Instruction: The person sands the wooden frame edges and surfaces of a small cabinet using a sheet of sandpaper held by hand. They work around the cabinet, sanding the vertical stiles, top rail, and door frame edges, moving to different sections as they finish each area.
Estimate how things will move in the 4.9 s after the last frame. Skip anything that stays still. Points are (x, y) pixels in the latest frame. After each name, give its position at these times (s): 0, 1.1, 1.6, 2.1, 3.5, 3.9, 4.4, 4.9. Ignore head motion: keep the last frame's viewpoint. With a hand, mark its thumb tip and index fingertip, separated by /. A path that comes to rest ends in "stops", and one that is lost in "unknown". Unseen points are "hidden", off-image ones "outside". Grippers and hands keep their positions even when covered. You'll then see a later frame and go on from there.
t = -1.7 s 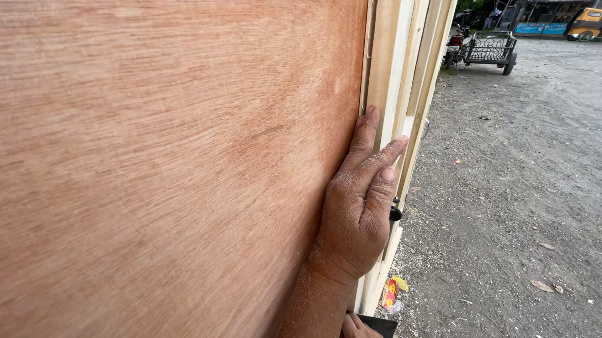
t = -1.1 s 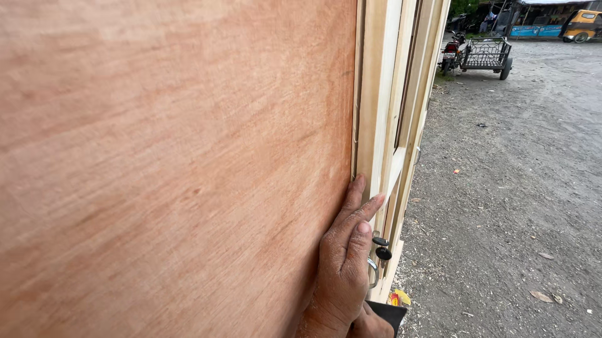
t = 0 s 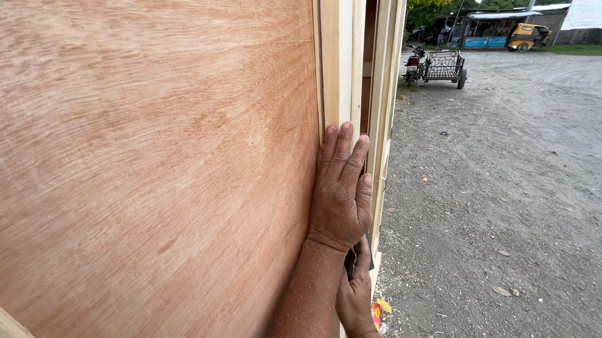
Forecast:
dark gray sandpaper sheet: (360, 257) (341, 247) (346, 231) (332, 193) (305, 127) (281, 138) (270, 111) (229, 112)
left hand: (367, 169)/(367, 135) (319, 167)/(328, 134) (323, 173)/(331, 142) (298, 169)/(299, 145) (301, 131)/(292, 123) (278, 145)/(277, 151) (298, 154)/(293, 115) (261, 110)/(259, 85)
right hand: (340, 254)/(355, 231) (321, 268)/(324, 237) (329, 247)/(329, 220) (315, 224)/(308, 195) (329, 127)/(301, 129) (296, 154)/(282, 148) (326, 119)/(320, 103) (283, 113)/(285, 89)

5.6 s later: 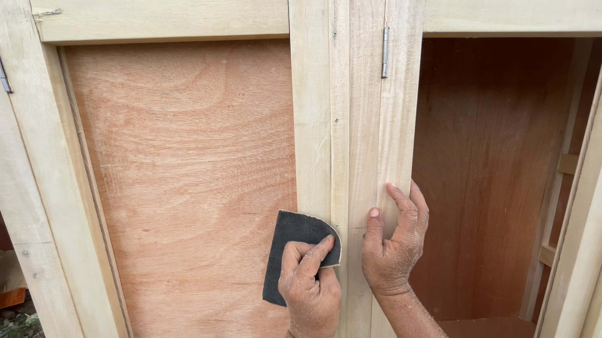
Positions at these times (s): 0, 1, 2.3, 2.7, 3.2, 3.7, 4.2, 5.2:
dark gray sandpaper sheet: (299, 253) (310, 197) (292, 216) (286, 219) (289, 251) (288, 182) (289, 157) (290, 151)
left hand: (325, 253)/(331, 232) (308, 229)/(314, 215) (329, 238)/(290, 199) (315, 233)/(284, 197) (322, 265)/(297, 228) (324, 189)/(291, 158) (320, 174)/(300, 141) (322, 163)/(299, 130)
right hand: (376, 209)/(391, 187) (319, 218)/(341, 149) (352, 165)/(362, 135) (352, 168)/(359, 141) (347, 169)/(354, 146) (348, 171)/(353, 150) (348, 170)/(355, 150) (361, 188)/(333, 151)

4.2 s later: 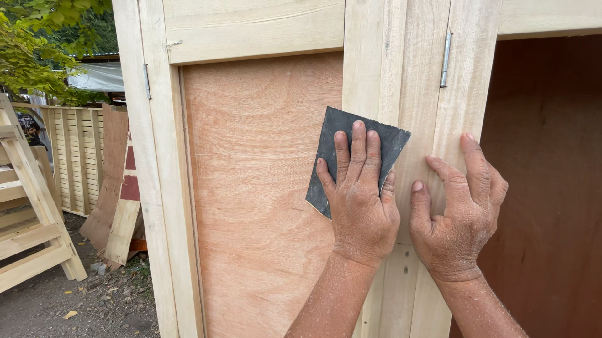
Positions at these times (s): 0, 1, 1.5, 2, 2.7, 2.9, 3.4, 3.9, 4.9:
dark gray sandpaper sheet: (356, 163) (356, 157) (338, 226) (327, 267) (309, 311) (308, 295) (318, 308) outside outside
left hand: (387, 185)/(369, 148) (390, 173)/(369, 137) (364, 234)/(351, 202) (353, 272)/(334, 242) outside/(312, 306) (323, 317)/(324, 303) (338, 330)/(340, 321) outside outside
right hand: (419, 184)/(429, 163) (420, 204)/(399, 161) (421, 218)/(393, 172) (387, 206)/(367, 193) (367, 217)/(360, 207) (367, 217)/(362, 209) (338, 275)/(320, 253) (332, 264)/(328, 258) (322, 264)/(316, 257)

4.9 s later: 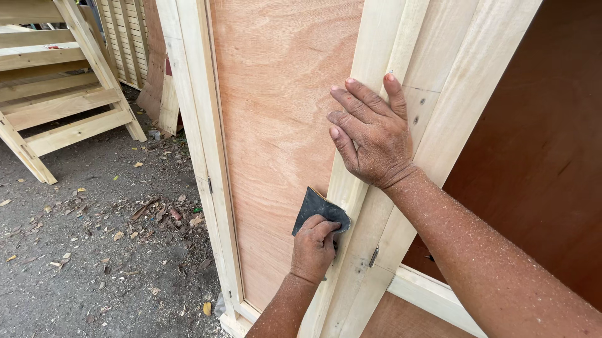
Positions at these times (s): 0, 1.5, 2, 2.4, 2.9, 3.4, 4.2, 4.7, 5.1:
dark gray sandpaper sheet: (320, 214) (329, 194) (337, 218) (335, 214) (334, 222) (334, 223) (348, 156) (347, 154) (348, 137)
left hand: (332, 231)/(337, 225) (333, 223)/(339, 216) (344, 242)/(358, 236) (344, 241)/(356, 233) (344, 242)/(355, 238) (347, 237)/(359, 233) (355, 184)/(368, 177) (356, 184)/(368, 177) (356, 169)/(368, 161)
right hand: (334, 124)/(330, 118) (329, 126)/(331, 122) (328, 126)/(329, 123) (331, 124)/(330, 122) (337, 125)/(326, 124) (377, 101)/(360, 88) (380, 94)/(363, 86) (377, 93)/(363, 89) (379, 91)/(364, 91)

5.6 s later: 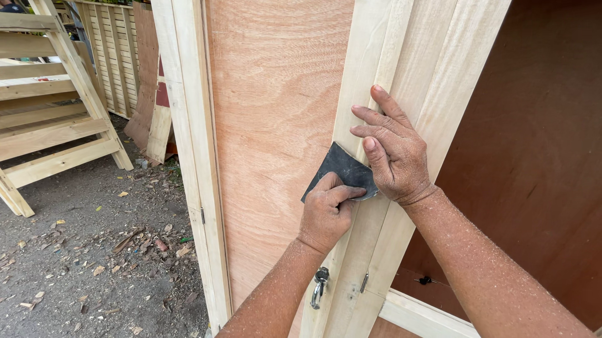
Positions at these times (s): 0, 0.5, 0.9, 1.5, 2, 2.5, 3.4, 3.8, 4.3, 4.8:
dark gray sandpaper sheet: (340, 176) (338, 185) (338, 176) (332, 207) (335, 193) (339, 175) (339, 176) (340, 158) (337, 181) (340, 182)
left hand: (346, 204)/(357, 197) (347, 213)/(357, 205) (350, 203)/(361, 197) (344, 224)/(355, 216) (351, 204)/(361, 196) (356, 189)/(367, 180) (356, 188)/(368, 178) (356, 172)/(366, 162) (352, 193)/(362, 183) (353, 197)/(366, 187)
right hand: (366, 133)/(353, 133) (364, 132)/(352, 131) (365, 132)/(353, 132) (374, 130)/(351, 128) (409, 100)/(377, 92) (404, 99)/(373, 97) (418, 90)/(382, 90) (428, 86)/(388, 87) stops

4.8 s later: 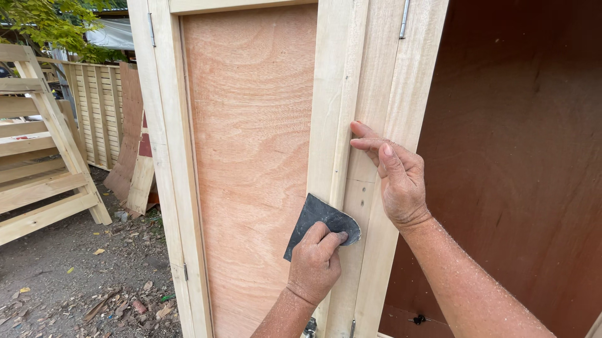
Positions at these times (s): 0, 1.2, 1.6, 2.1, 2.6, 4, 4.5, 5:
dark gray sandpaper sheet: (321, 227) (329, 165) (340, 41) (340, 106) (350, 220) (432, 314) (452, 317) (444, 337)
left hand: (334, 241)/(345, 231) (346, 168)/(353, 159) (361, 28)/(369, 23) (357, 103)/(365, 96) (368, 229)/(372, 226) (407, 271)/(409, 225) (397, 269)/(420, 245) (402, 286)/(430, 267)
right hand: (385, 143)/(355, 143) (413, 137)/(400, 106) (401, 142)/(390, 113) (412, 148)/(397, 123) (428, 191)/(403, 180) (480, 315)/(448, 298) (449, 315)/(441, 310) outside

